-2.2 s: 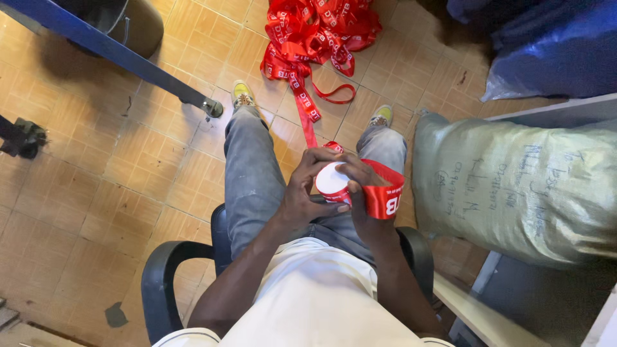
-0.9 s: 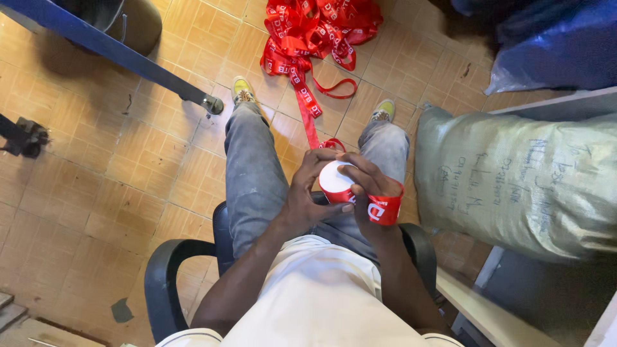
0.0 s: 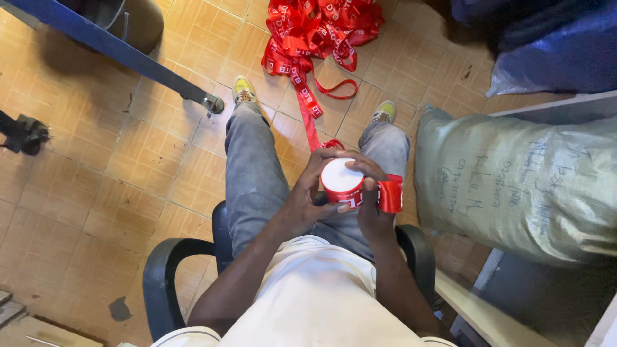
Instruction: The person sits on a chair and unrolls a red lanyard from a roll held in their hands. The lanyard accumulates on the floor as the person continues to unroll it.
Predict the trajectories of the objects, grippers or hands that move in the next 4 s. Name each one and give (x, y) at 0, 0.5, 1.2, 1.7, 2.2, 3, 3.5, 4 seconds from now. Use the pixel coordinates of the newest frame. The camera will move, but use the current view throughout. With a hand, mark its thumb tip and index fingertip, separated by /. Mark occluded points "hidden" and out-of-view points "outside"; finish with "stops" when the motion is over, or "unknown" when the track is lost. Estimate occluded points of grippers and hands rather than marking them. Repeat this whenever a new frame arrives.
roll of red lanyard ribbon with white core: (342, 181) (339, 190) (342, 186) (337, 199) (337, 192) (346, 196) (338, 198) (337, 193)
left hand: (349, 212)/(351, 168) (341, 223)/(349, 172) (342, 213)/(351, 169) (336, 232)/(355, 185) (345, 223)/(348, 181) (345, 226)/(357, 178) (335, 227)/(349, 186) (342, 222)/(344, 177)
right hand: (371, 183)/(347, 165) (364, 176)/(336, 168) (360, 172)/(343, 161) (359, 173)/(341, 177) (357, 179)/(332, 169) (366, 183)/(348, 171) (357, 186)/(337, 173) (355, 181)/(335, 169)

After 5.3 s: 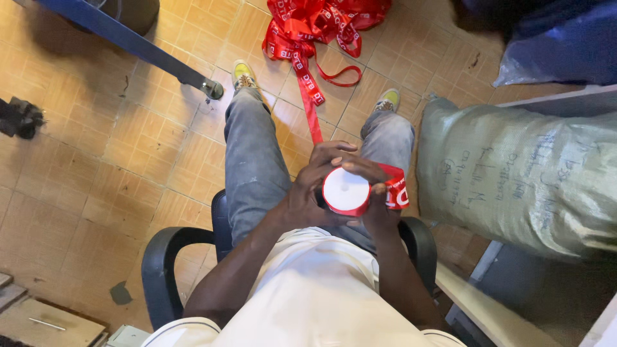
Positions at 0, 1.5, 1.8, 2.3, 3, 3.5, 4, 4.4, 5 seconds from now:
roll of red lanyard ribbon with white core: (346, 191) (332, 185) (326, 181) (327, 177) (334, 178) (334, 176) (341, 172) stops
left hand: (358, 225)/(359, 173) (359, 203)/(340, 164) (355, 197)/(338, 165) (340, 196)/(345, 159) (339, 202)/(343, 159) (339, 200)/(344, 161) (353, 193)/(348, 158) (348, 195)/(350, 160) (346, 202)/(345, 161)
right hand: (377, 176)/(349, 169) (357, 207)/(339, 168) (357, 191)/(334, 164) (346, 171)/(335, 158) (362, 170)/(345, 160) (361, 171)/(338, 154) (360, 173)/(345, 157) (367, 167)/(348, 154) (360, 165)/(344, 153)

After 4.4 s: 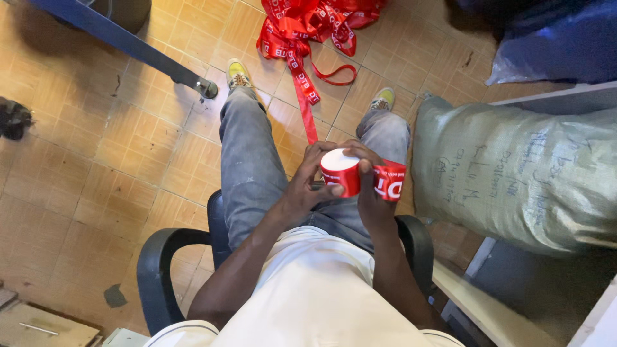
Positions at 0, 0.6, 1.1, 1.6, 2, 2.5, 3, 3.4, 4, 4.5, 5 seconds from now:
roll of red lanyard ribbon with white core: (340, 170) (337, 171) (339, 173) (333, 174) (334, 170) (332, 172) (332, 167) (328, 169) (334, 168) (338, 168) (334, 183)
left hand: (344, 193)/(347, 158) (343, 200)/(342, 159) (341, 195)/(346, 159) (337, 191)/(342, 163) (339, 181)/(309, 146) (338, 182)/(339, 175) (347, 189)/(332, 152) (345, 184)/(334, 153) (344, 187)/(336, 158) (345, 193)/(346, 156) (335, 207)/(343, 168)
right hand: (363, 164)/(344, 152) (356, 163)/(341, 151) (360, 159)/(339, 149) (356, 165)/(334, 154) (356, 171)/(339, 156) (351, 171)/(333, 157) (346, 172)/(337, 152) (348, 176)/(332, 153) (348, 170)/(340, 155) (359, 164)/(344, 152) (357, 163)/(335, 154)

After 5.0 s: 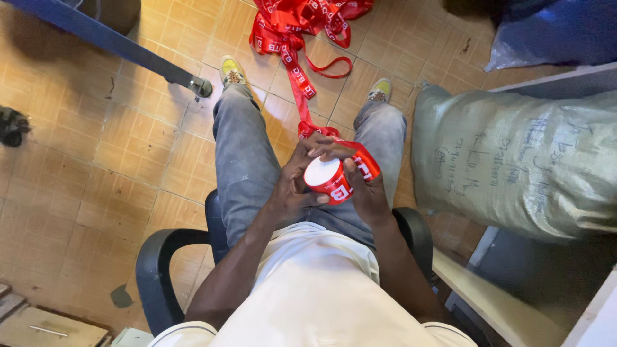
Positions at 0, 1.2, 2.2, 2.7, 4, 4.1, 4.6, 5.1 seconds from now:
right hand: (347, 157)/(326, 149) (349, 162)/(333, 153) (340, 164)/(318, 159) (345, 164)/(328, 157) (352, 159)/(326, 158) (362, 160)/(337, 157) (356, 163)/(321, 156) (359, 164)/(330, 159)

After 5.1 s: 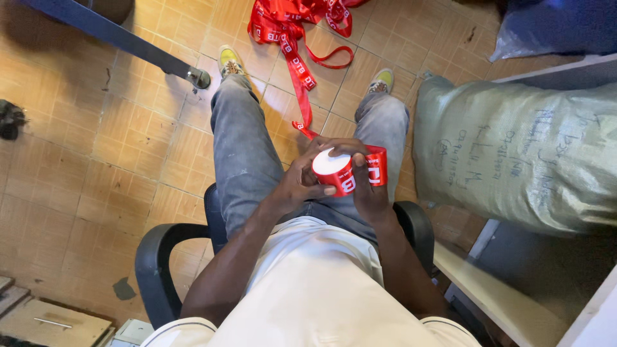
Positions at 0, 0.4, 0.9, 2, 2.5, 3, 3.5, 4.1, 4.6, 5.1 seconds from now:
roll of red lanyard ribbon with white core: (334, 171) (328, 169) (326, 166) (322, 165) (320, 171) (323, 165) (328, 161) (328, 161) (335, 162) (326, 166)
left hand: (339, 193)/(343, 157) (341, 198)/(339, 157) (341, 192)/(336, 154) (334, 187)/(332, 153) (325, 196)/(331, 160) (331, 191)/(328, 153) (335, 181)/(332, 148) (335, 183)/(335, 151) (335, 188)/(337, 152) (325, 183)/(336, 158)
right hand: (361, 159)/(331, 153) (352, 165)/(328, 157) (344, 161)/(326, 152) (340, 158)/(323, 144) (336, 159)/(319, 149) (343, 165)/(325, 149) (347, 161)/(333, 148) (343, 163)/(333, 149) (351, 162)/(340, 147) (345, 157)/(331, 148)

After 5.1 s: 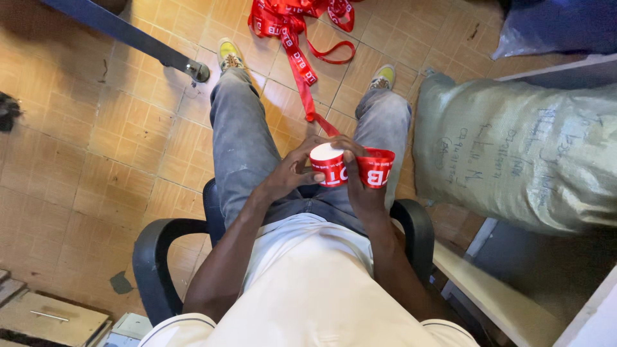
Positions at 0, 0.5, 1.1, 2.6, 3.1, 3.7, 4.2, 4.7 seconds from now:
roll of red lanyard ribbon with white core: (328, 162) (325, 161) (324, 163) (323, 164) (325, 164) (330, 164) (338, 148) (347, 128)
left hand: (326, 180)/(337, 154) (339, 181)/(334, 150) (333, 183)/(332, 143) (331, 185)/(331, 154) (330, 185)/(330, 153) (335, 189)/(340, 150) (331, 166)/(343, 135) (344, 146)/(356, 120)
right hand: (347, 153)/(333, 144) (345, 162)/(329, 147) (347, 156)/(340, 145) (340, 149)/(330, 141) (339, 148)/(333, 142) (351, 146)/(339, 142) (359, 121)/(345, 114) (377, 103)/(357, 93)

